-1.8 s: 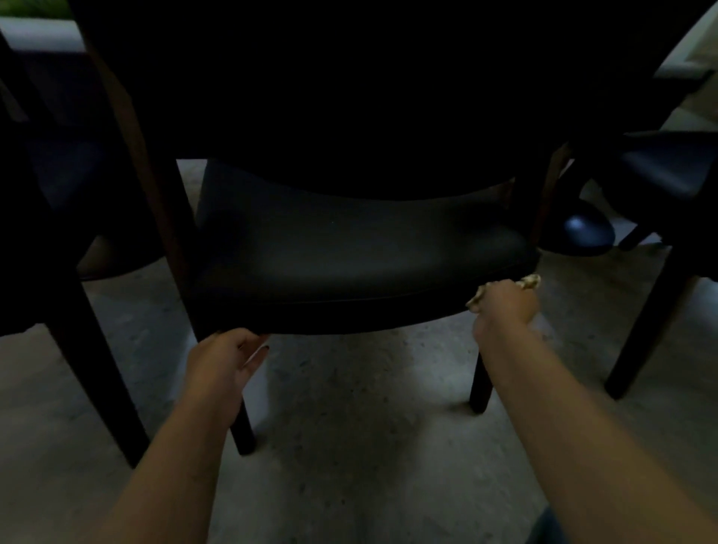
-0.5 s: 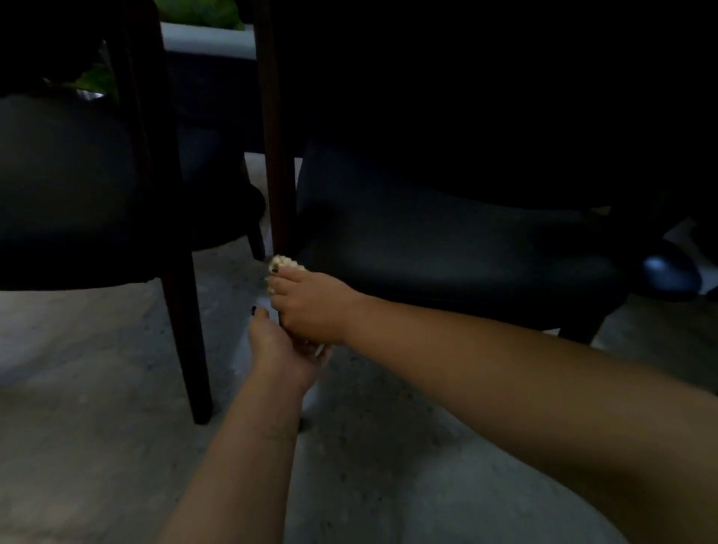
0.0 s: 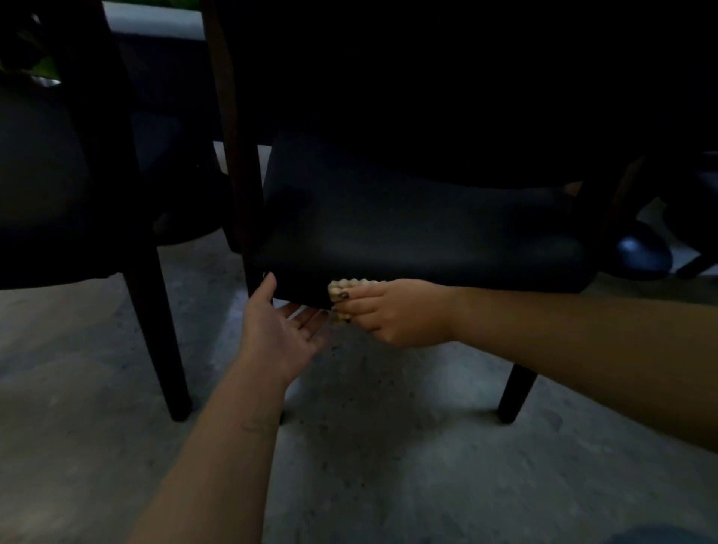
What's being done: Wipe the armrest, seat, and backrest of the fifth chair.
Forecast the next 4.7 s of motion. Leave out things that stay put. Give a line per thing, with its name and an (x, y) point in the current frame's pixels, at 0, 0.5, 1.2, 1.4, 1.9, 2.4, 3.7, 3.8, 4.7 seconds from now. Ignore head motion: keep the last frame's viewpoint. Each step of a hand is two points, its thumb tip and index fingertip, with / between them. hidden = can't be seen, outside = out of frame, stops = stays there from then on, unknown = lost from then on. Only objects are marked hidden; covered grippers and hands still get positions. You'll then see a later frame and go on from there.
green and cream checkered cloth: (352, 292) (426, 276) (509, 303) (608, 279) (534, 269) (290, 220) (373, 207) (434, 210) (309, 216)
left hand: (281, 275)/(318, 289) (319, 268)/(343, 282) (314, 268)/(333, 278) (316, 268)/(339, 278) (320, 266)/(338, 282) (323, 273)/(343, 283) (319, 268)/(341, 282) (320, 267)/(340, 282) (280, 268)/(330, 283)
right hand: (376, 319)/(359, 319) (434, 307)/(418, 300) (554, 332)/(509, 318) (624, 312)/(604, 269) (504, 288)/(555, 261) (307, 231)/(277, 202) (388, 227)/(370, 203) (449, 231)/(430, 208) (319, 234)/(303, 215)

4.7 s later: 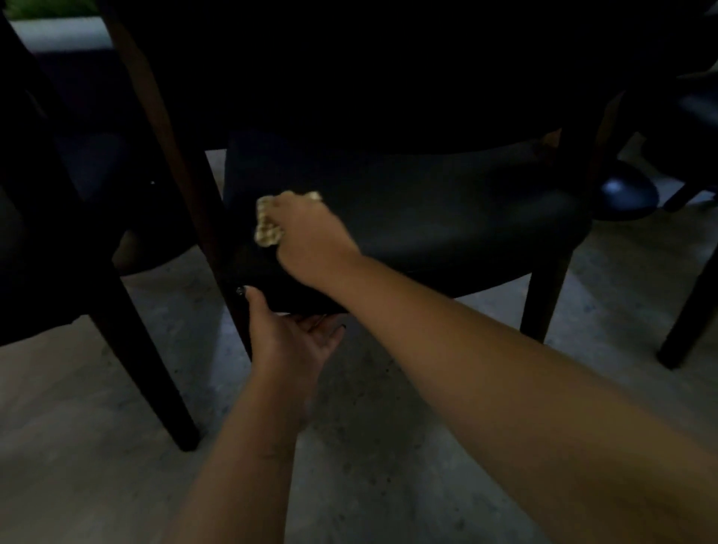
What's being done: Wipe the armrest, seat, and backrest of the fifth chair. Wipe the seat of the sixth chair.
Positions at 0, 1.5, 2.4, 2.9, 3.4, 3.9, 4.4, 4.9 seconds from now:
green and cream checkered cloth: (276, 218) (452, 321) hidden outside outside outside outside outside
left hand: (255, 279)/(314, 284) (295, 277)/(309, 289) unknown
right hand: (290, 235)/(270, 217) (450, 316)/(441, 302) unknown

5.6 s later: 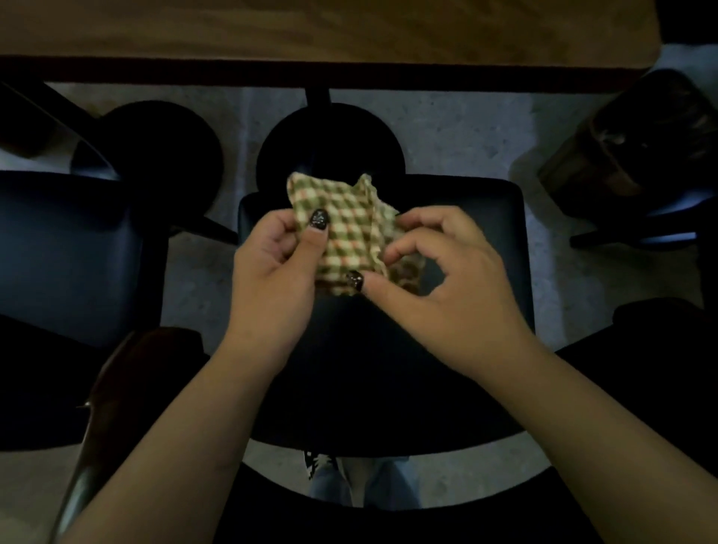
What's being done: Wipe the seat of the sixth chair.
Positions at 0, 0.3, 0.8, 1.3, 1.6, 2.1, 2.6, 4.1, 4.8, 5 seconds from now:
green and cream checkered cloth: (348, 232) (350, 234) (378, 269) (373, 211) (257, 149) (282, 224) (291, 321) (340, 389) (329, 189) (316, 209)
left hand: (321, 221)/(332, 218) (316, 228)/(324, 222) (346, 248)/(367, 234) (284, 246)/(277, 251) (263, 274)/(263, 257) (260, 295)/(254, 257) (245, 280)/(244, 245) (264, 291)/(271, 221) (268, 300)/(271, 221) (267, 303)/(273, 222)
right hand: (367, 274)/(383, 268) (403, 266)/(414, 289) (378, 263)/(395, 217) (377, 209)/(386, 200) (280, 163)/(263, 134) (273, 247)/(251, 223) (284, 342)/(262, 324) (352, 441)/(320, 421) (320, 207)/(304, 173) (310, 233)/(286, 199)

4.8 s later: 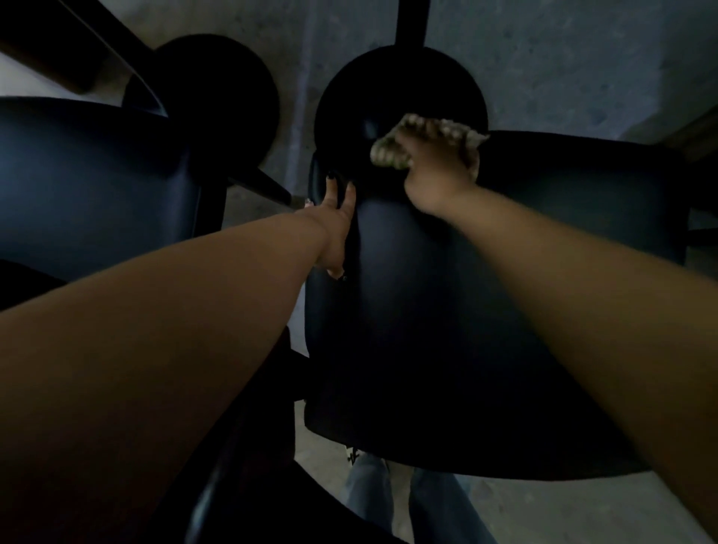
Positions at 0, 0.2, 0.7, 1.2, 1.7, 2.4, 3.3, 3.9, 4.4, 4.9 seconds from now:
green and cream checkered cloth: (429, 144) (408, 169) (451, 245) (468, 162) (687, 203) (459, 204) (571, 267) (573, 314) (601, 337) (560, 368)
left hand: (340, 277)/(351, 180) (339, 280)/(352, 182) (363, 278)/(352, 177) (409, 289)/(381, 175) (410, 285)/(381, 174) (401, 278)/(382, 172) (400, 295)/(380, 176) (386, 292)/(392, 186) (418, 315)/(436, 224) (533, 357)/(562, 305)
right hand: (415, 166)/(399, 120) (397, 200)/(372, 153) (467, 280)/(433, 236) (452, 182)/(437, 144) (657, 238)/(697, 187) (423, 233)/(431, 181) (519, 281)/(563, 229) (550, 342)/(549, 291) (558, 344)/(605, 310) (566, 357)/(552, 346)

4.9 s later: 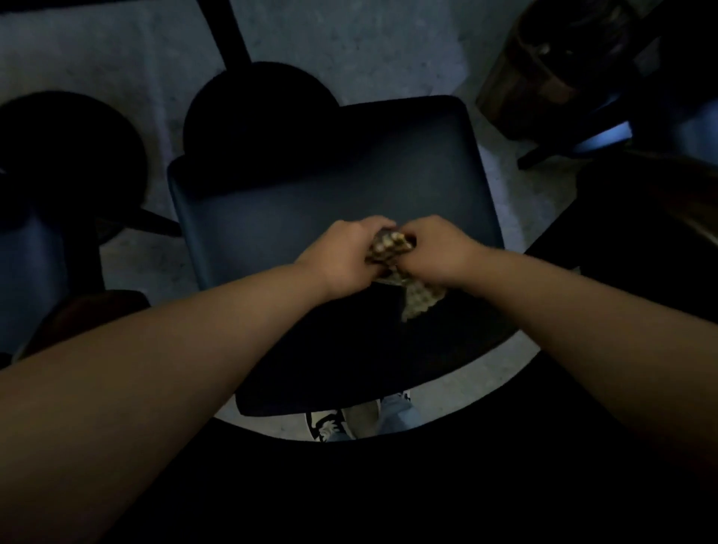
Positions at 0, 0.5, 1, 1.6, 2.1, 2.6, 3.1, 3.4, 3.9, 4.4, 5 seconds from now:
green and cream checkered cloth: (404, 269) (364, 239) (393, 300) (394, 290) (440, 220) (464, 317) (480, 316) (474, 314) (456, 271) (438, 262) (414, 209)
left hand: (385, 269)/(394, 224) (330, 270)/(356, 221) (374, 344)/(408, 309) (405, 322)/(413, 275) (453, 231)/(454, 186) (463, 349)/(487, 335) (450, 323)/(474, 295) (474, 333)/(463, 308) (440, 280)/(442, 282) (387, 267)/(388, 228) (323, 322)/(314, 222)
right hand: (400, 257)/(392, 255) (464, 264)/(460, 254) (468, 249)/(467, 253) (577, 186)/(559, 180) (577, 180)/(568, 179) (579, 180)/(578, 183) (575, 182)/(573, 185) (575, 182)/(576, 184) (576, 180)/(577, 188) (507, 206)/(499, 191) (426, 227)/(419, 199)

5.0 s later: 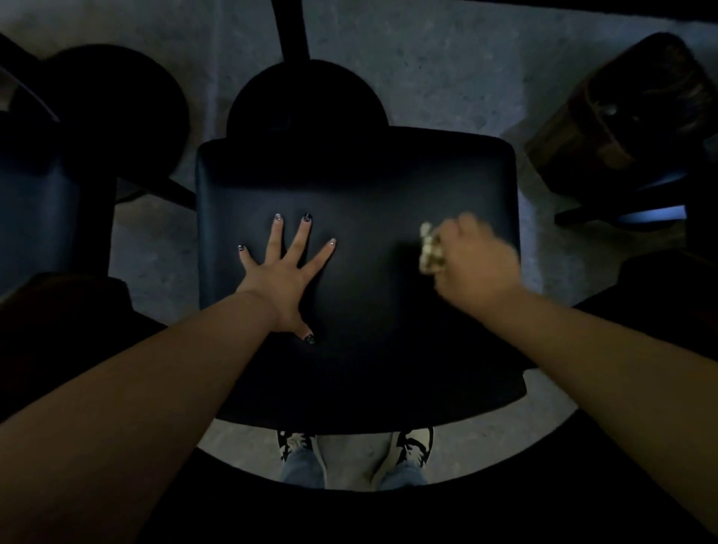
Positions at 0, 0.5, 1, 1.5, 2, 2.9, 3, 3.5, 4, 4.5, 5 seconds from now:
green and cream checkered cloth: (435, 249) (471, 236) (382, 299) (382, 289) (403, 222) (351, 175) (356, 181) (442, 195) (366, 278) (336, 354) hidden
left hand: (313, 341)/(329, 238) (314, 340)/(328, 238) (314, 339)/(328, 237) (315, 338)/(327, 238) (316, 337)/(327, 238) (318, 332)/(325, 235) (318, 335)/(326, 236) (317, 335)/(327, 237) (314, 334)/(329, 236) (305, 328)/(318, 307) unknown
right hand: (443, 272)/(443, 241) (444, 246)/(465, 226) (334, 320)/(348, 307) (380, 317)/(366, 305) (376, 246)/(385, 221) (320, 200)/(321, 179) (334, 211)/(328, 187) (427, 235)/(423, 197) (343, 324)/(344, 276) (335, 356)/(319, 340) unknown

